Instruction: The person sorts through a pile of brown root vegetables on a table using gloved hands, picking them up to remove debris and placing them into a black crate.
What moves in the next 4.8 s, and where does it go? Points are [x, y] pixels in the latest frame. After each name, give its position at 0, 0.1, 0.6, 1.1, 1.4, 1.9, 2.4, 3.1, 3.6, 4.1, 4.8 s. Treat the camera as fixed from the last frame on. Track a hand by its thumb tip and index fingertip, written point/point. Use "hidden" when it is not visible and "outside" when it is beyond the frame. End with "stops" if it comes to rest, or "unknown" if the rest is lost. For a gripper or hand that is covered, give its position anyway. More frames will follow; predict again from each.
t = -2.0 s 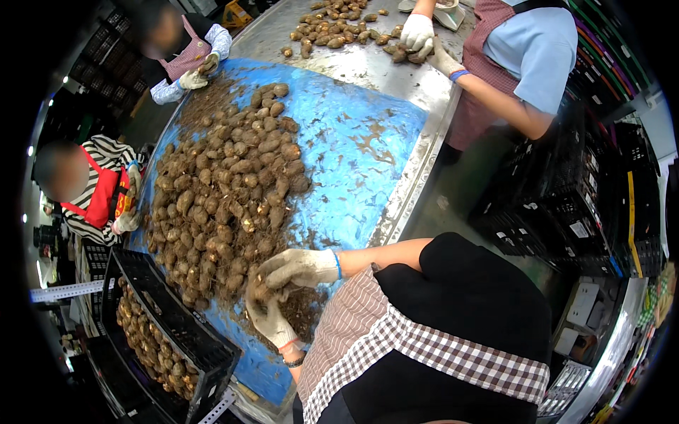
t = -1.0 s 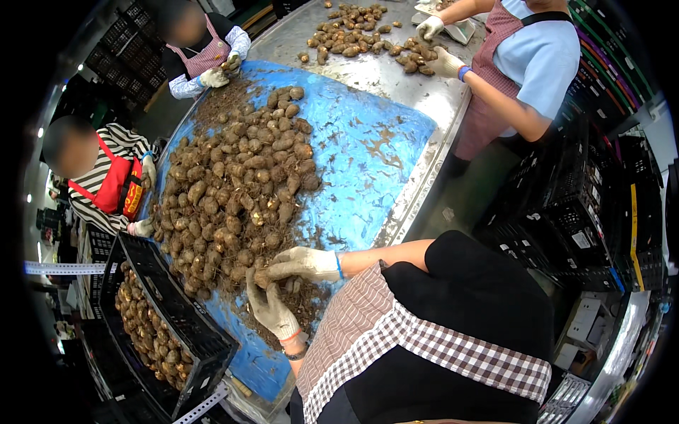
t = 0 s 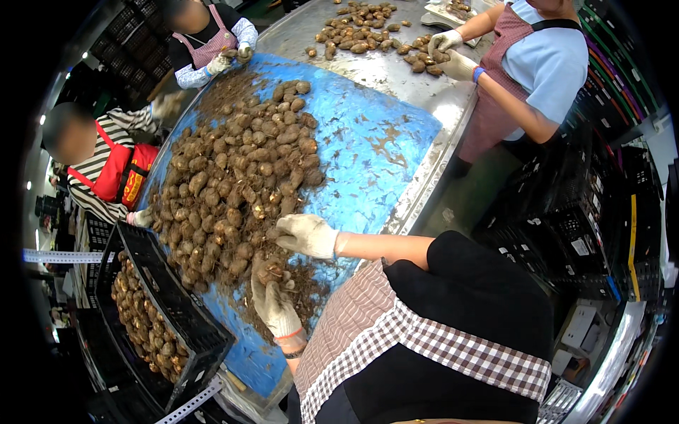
left hand: [268, 281]/[259, 263] [260, 281]/[252, 265] [262, 276]/[257, 261] [267, 271]/[250, 251] [270, 270]/[258, 253] [269, 271]/[260, 254] [279, 273]/[260, 255] [281, 276]/[264, 262] [275, 276]/[258, 261] [280, 276]/[255, 259] [239, 270]/[237, 264]
right hand: [280, 244]/[277, 237] [284, 248]/[273, 239] [267, 263]/[266, 248] [280, 245]/[271, 236] [270, 267]/[260, 257] [262, 248]/[263, 243] [267, 268]/[257, 260] [267, 266]/[260, 261] [269, 268]/[256, 259] [279, 244]/[272, 238] [273, 247]/[258, 249]

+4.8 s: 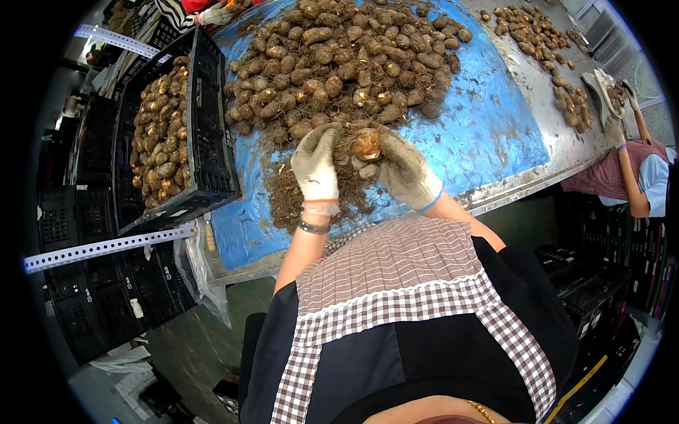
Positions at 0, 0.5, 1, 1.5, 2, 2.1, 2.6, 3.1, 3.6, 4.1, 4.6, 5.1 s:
left hand: [331, 130]/[332, 123] [351, 135]/[349, 128] [373, 154]/[346, 123] [367, 148]/[355, 122] [348, 138]/[351, 126] [342, 134]/[340, 125] [369, 150]/[354, 127] [333, 131]/[331, 127] [358, 143]/[354, 131] [336, 138]/[336, 133] [312, 127]/[315, 122] [358, 145]/[356, 132]
right hand: [387, 133]/[365, 125] [385, 142]/[363, 124] [389, 132]/[360, 130] [385, 137]/[367, 115] [384, 142]/[366, 122] [383, 137]/[360, 127] [381, 139]/[362, 121] [380, 145]/[364, 123] [368, 165]/[370, 109] [367, 154]/[360, 120] [366, 155]/[357, 125] [363, 163]/[360, 118]

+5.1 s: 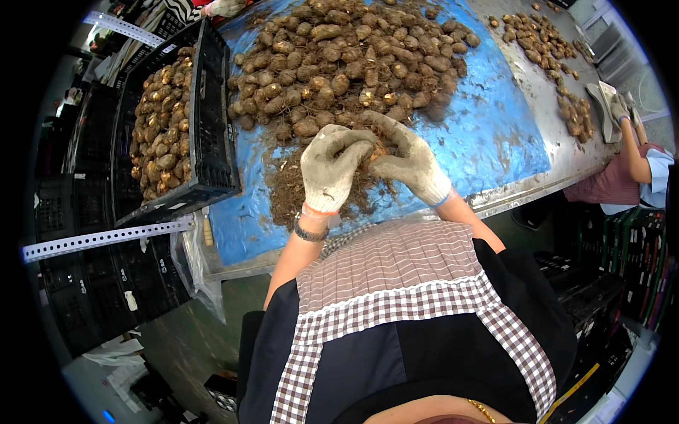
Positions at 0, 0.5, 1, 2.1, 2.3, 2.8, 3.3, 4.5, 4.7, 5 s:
round brown taro root: [375, 155] [368, 147] [370, 148] [368, 144] [375, 141] [368, 151] [363, 146] [350, 128] [346, 139] [357, 151]
left hand: [365, 145]/[364, 131] [352, 138]/[353, 132] [340, 142]/[339, 130] [339, 133]/[338, 126] [367, 143]/[356, 122] [325, 128]/[331, 124] [343, 140]/[341, 139] [314, 138]/[313, 133] [344, 143]/[329, 125] [338, 144]/[333, 138]
right hand: [370, 162]/[368, 117] [359, 159]/[356, 122] [376, 153]/[357, 119] [386, 130]/[355, 130] [392, 129]/[361, 129] [368, 156]/[356, 137] [354, 166]/[354, 127] [346, 150]/[351, 106] [351, 151]/[346, 113] [358, 164]/[360, 132]

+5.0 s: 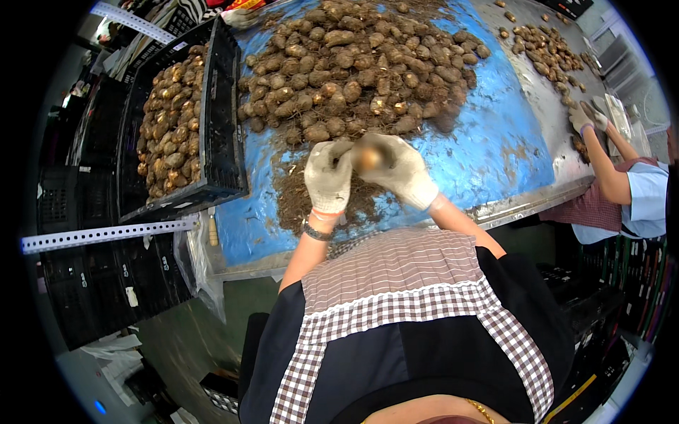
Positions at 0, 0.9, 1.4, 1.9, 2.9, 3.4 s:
oblong brown taro root: hidden [386, 83] [392, 105] [368, 135] [374, 144] [365, 145]
left hand: [349, 151]/[345, 145] [205, 140]/[191, 149] [237, 133]/[215, 124] [353, 144]/[352, 133] [349, 138]/[352, 134] [355, 146]/[349, 143]
right hand: [369, 171]/[371, 140] [378, 93]/[390, 68] [409, 92]/[385, 91] [379, 130]/[367, 107] [393, 130]/[356, 120] [375, 145]/[368, 126]

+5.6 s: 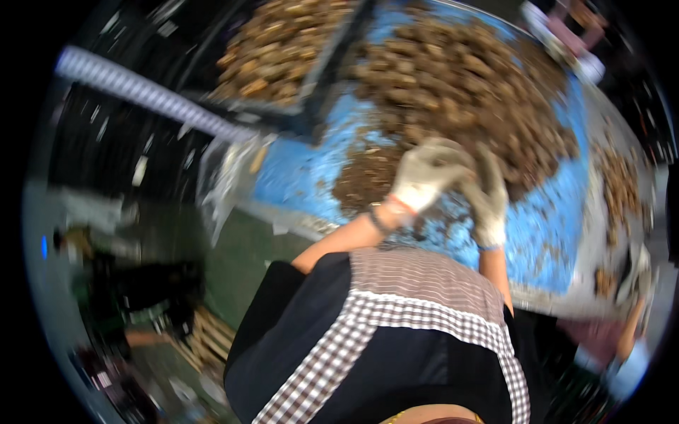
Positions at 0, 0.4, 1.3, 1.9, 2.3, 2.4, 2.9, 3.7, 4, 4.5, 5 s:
oblong brown taro root: [468, 173] [458, 162] [469, 179] [463, 173] [499, 187] [574, 202] hidden hidden hidden hidden hidden
left hand: [463, 172]/[465, 166] [438, 138]/[438, 142] [460, 171]/[461, 155] [443, 163]/[444, 170] [433, 169]/[435, 164] [421, 185]/[422, 174] [432, 190]/[435, 164] [456, 178]/[449, 177] [456, 154]/[448, 158] [465, 179]/[455, 170] [455, 187]/[453, 174]
right hand: [461, 180]/[478, 147] [464, 170]/[477, 140] [455, 182]/[478, 147] [466, 185]/[482, 154] [514, 197]/[510, 183] [566, 208]/[563, 193] [480, 169]/[487, 155] [474, 175]/[463, 168] [475, 172]/[457, 175] [475, 175]/[461, 173] [463, 173]/[461, 164]

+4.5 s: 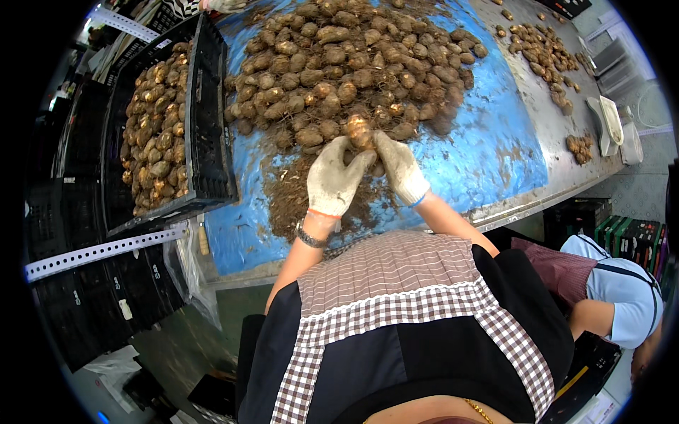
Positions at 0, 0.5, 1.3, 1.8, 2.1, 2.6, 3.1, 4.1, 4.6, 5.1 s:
tapered taro root with pale tip: [360, 131] [369, 143] hidden hidden hidden hidden hidden hidden hidden hidden
small dirt-covered taro root: hidden hidden hidden hidden hidden hidden [339, 132] [340, 189] [339, 194] [353, 207]
left hand: [368, 152]/[356, 148] [366, 163]/[358, 152] [325, 166]/[333, 175] [341, 175]/[342, 170] [337, 179]/[338, 184] [333, 194]/[336, 197] [333, 200]/[337, 205] [331, 189]/[326, 170] [346, 202]/[337, 178] [340, 200]/[332, 180]
right hand: [377, 141]/[367, 145] [362, 148]/[359, 139] [431, 117]/[421, 116] [448, 111]/[440, 106] [356, 146]/[353, 122] [340, 145]/[326, 126] [348, 140]/[336, 120] [337, 181]/[327, 172] [350, 185]/[338, 182] [352, 183]/[342, 190]

